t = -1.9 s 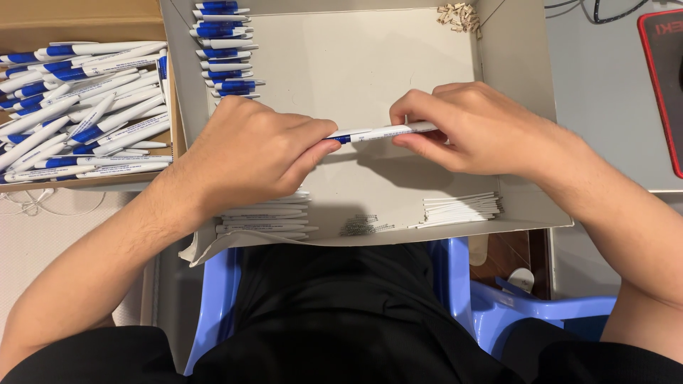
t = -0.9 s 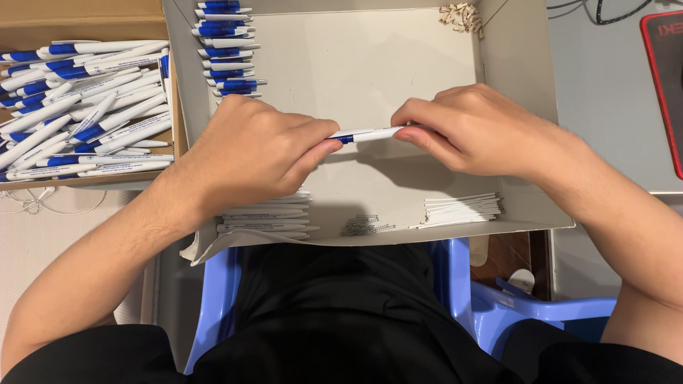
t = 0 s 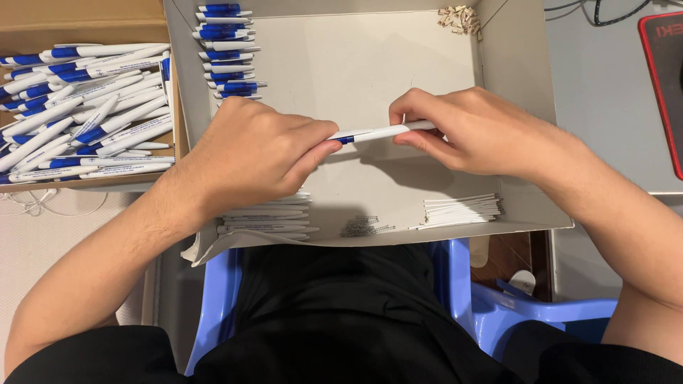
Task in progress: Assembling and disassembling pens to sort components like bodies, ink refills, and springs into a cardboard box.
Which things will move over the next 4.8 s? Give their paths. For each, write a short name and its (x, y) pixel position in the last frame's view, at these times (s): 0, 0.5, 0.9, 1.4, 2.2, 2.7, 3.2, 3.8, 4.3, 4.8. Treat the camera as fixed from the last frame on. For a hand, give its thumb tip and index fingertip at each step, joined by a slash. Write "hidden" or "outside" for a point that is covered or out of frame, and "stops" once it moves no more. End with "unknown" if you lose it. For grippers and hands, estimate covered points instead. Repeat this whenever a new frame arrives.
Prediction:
white pen barrel: (390, 131) (386, 131) (391, 130) (401, 130) (413, 120) (414, 123) (413, 129) (413, 122) (422, 103) (419, 112)
blue pen top with white clip: (344, 139) (343, 138) (339, 139) (341, 138) (333, 120) (343, 124) (361, 123) (344, 96) (340, 76) (362, 87)
small beige clicker piece: hidden hidden hidden hidden (369, 123) (367, 122) hidden hidden (349, 92) (372, 110)
left hand: (332, 139)/(304, 152) (332, 141)/(300, 154) (341, 153)/(333, 132) (337, 143)/(331, 134) (328, 125)/(327, 111) (340, 135)/(336, 120) (352, 134)/(350, 120) (340, 109)/(331, 91) (339, 94)/(325, 66) (368, 108)/(344, 82)
right hand: (403, 139)/(400, 124) (399, 135)/(392, 130) (402, 138)/(395, 133) (408, 139)/(400, 126) (418, 132)/(412, 119) (415, 134)/(412, 123) (413, 140)/(409, 128) (413, 131)/(392, 109) (422, 115)/(414, 110) (378, 115)/(377, 105)

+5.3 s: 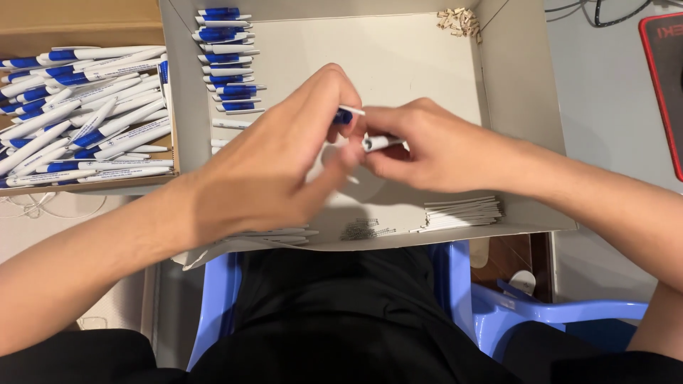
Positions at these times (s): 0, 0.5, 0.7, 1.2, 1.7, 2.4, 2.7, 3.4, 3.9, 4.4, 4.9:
white pen barrel: (382, 142) (364, 110) (342, 88) (329, 95) (340, 96) (397, 100) (421, 99) (410, 102) (251, 129) (243, 130) (261, 129)
blue pen top with white clip: (344, 115) (290, 93) (253, 66) (246, 64) (246, 61) (240, 98) (210, 107) (154, 105) (138, 99) (145, 97) (137, 95)
thin white ink refill: hidden hidden hidden hidden (294, 83) (326, 109) (323, 114) (293, 102) (281, 86) (281, 85) (274, 86)
small metal spring: hidden hidden hidden hidden hidden hidden (363, 108) (334, 94) (328, 77) (329, 76) (322, 77)
small beige clicker piece: (410, 73) (436, 48) (444, 41) hidden hidden hidden hidden hidden hidden hidden hidden
left hand: (359, 138)/(350, 138) (339, 111)/(321, 103) (313, 78)/(262, 84) (296, 82)/(267, 78) (314, 86)/(280, 74) (292, 106)/(267, 117) (270, 112)/(213, 137) (231, 108)/(172, 138) (223, 94)/(155, 129) (226, 92)/(159, 126) (219, 93)/(154, 126)
right hand: (362, 160)/(353, 154) (397, 121)/(394, 117) (454, 33)/(461, 48) (438, 15)/(456, 23) (362, 113)/(339, 81) (418, 101)/(392, 93) (445, 100)/(415, 90) (418, 107)/(403, 101) (267, 128)/(266, 127) (270, 135)/(271, 137) (324, 72)/(311, 88)

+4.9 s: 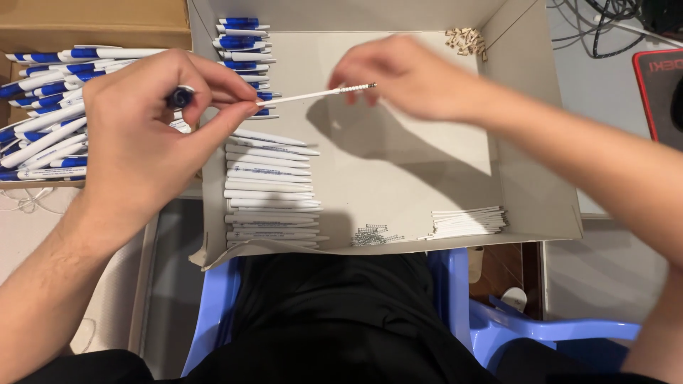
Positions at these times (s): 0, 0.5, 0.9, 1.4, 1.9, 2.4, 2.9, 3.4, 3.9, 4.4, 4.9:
blue pen top with white clip: (180, 96) (243, 107) (243, 99) (268, 104) (283, 118) (307, 127) (328, 124) (332, 144) (247, 39) hidden hidden
thin white ink refill: (316, 95) (364, 115) (351, 95) (362, 102) (363, 114) (374, 158) (457, 206) (466, 202) stops
small metal spring: (354, 89) (414, 119) (422, 133) hidden hidden hidden hidden hidden hidden hidden hidden
left hand: (254, 98)/(195, 126) (294, 108)/(253, 128) (289, 101)/(245, 126) (302, 108)/(275, 119) (311, 124)/(316, 124) (335, 154)/(338, 131) (310, 132)/(343, 120) (324, 144)/(353, 139) (240, 52)/(233, 36) (202, 55)/(219, 66) unknown
right hand: (349, 84)/(334, 98) (428, 124)/(420, 127) (434, 136)/(424, 134) (406, 190)/(408, 191) (374, 200)/(382, 193) (405, 164)/(407, 162) (502, 191)/(483, 202) (403, 158)/(390, 160) (424, 121)/(412, 117) (422, 138)/(413, 139) (431, 141)/(425, 145)

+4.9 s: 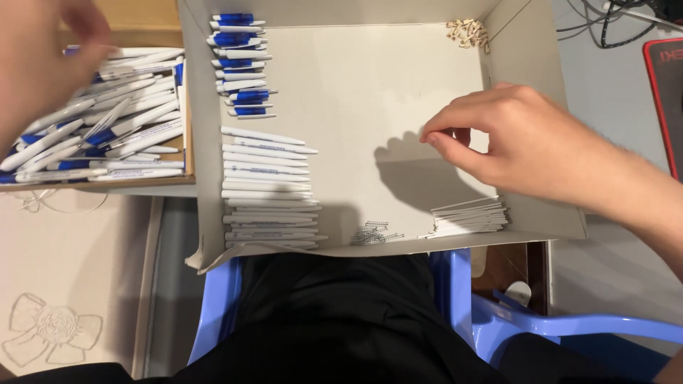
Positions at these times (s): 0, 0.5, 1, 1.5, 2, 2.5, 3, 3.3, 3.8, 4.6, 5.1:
white pen barrel: (108, 118) (117, 109) (291, 82) (420, 158) (407, 168) (400, 169) (403, 172) (404, 170) (407, 171) (399, 176) (397, 178)
blue pen top with white clip: hidden hidden hidden hidden (335, 162) (337, 169) (344, 177) (336, 170) (336, 172) (339, 173) (341, 176)
right hand: (430, 143)/(424, 146) (431, 143)/(424, 150) (427, 127)/(415, 108) (409, 155)/(412, 176) (413, 165)/(398, 150) (416, 159)/(412, 170) (415, 162)/(416, 166) (413, 165)/(405, 157) (410, 179)/(414, 163) (413, 174)/(403, 166) (412, 178)/(402, 170)

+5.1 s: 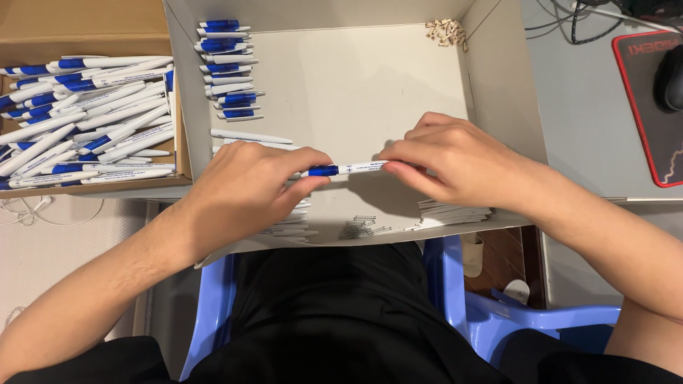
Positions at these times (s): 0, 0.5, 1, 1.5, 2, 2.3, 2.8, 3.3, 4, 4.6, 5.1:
white pen barrel: (371, 166) (372, 172) (374, 174) (380, 168) (381, 165) (381, 165) (378, 161) (378, 158) (389, 146) (406, 104) (384, 124)
blue pen top with white clip: (323, 171) (323, 173) (326, 174) (330, 168) (334, 167) (331, 166) (332, 163) (332, 162) (320, 140) (334, 131) (347, 137)
thin white ink refill: hidden hidden hidden hidden hidden hidden hidden hidden (344, 147) (394, 84) (368, 92)
left hand: (323, 182)/(325, 167) (319, 181)/(323, 170) (325, 184)/(324, 163) (335, 185)/(325, 169) (323, 163)/(320, 173) (333, 188)/(330, 158) (316, 153)/(289, 183) (320, 166)/(326, 161) (299, 134)/(299, 159) (319, 137)/(323, 124) (335, 136)/(349, 120)
right hand: (390, 169)/(381, 163) (385, 178)/(380, 170) (385, 181)/(376, 174) (386, 179)/(379, 167) (386, 175)/(380, 162) (386, 174)/(381, 162) (384, 169)/(382, 154) (386, 166)/(383, 153) (393, 155)/(391, 139) (407, 125)/(391, 129) (369, 151)/(351, 159)

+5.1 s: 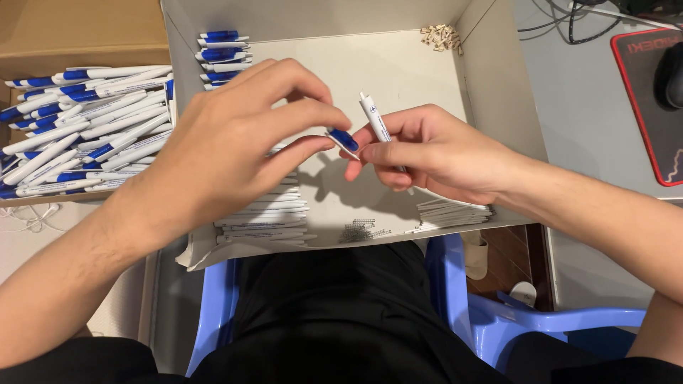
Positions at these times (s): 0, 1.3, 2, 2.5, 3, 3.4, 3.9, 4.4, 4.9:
white pen barrel: (380, 127) (413, 96) (441, 127) (444, 134) (426, 137) (385, 125) (400, 115) (399, 112) (326, 123)
thin white ink refill: (363, 96) (405, 89) (424, 129) (420, 137) (402, 140) (364, 137) (346, 131) (321, 118) (294, 77)
small metal spring: hidden hidden hidden hidden hidden hidden (371, 125) (329, 157) (329, 157)
left hand: (331, 139)/(344, 124) (279, 114)/(260, 104) (338, 192)/(340, 211) unknown
right hand: (365, 154)/(347, 162) (423, 96)/(399, 119) (439, 131)/(422, 141) (438, 141)/(422, 144) (435, 146)/(420, 132) (406, 107)/(396, 111) (413, 115)/(404, 104) (411, 117)/(405, 104) (355, 132)/(326, 117)

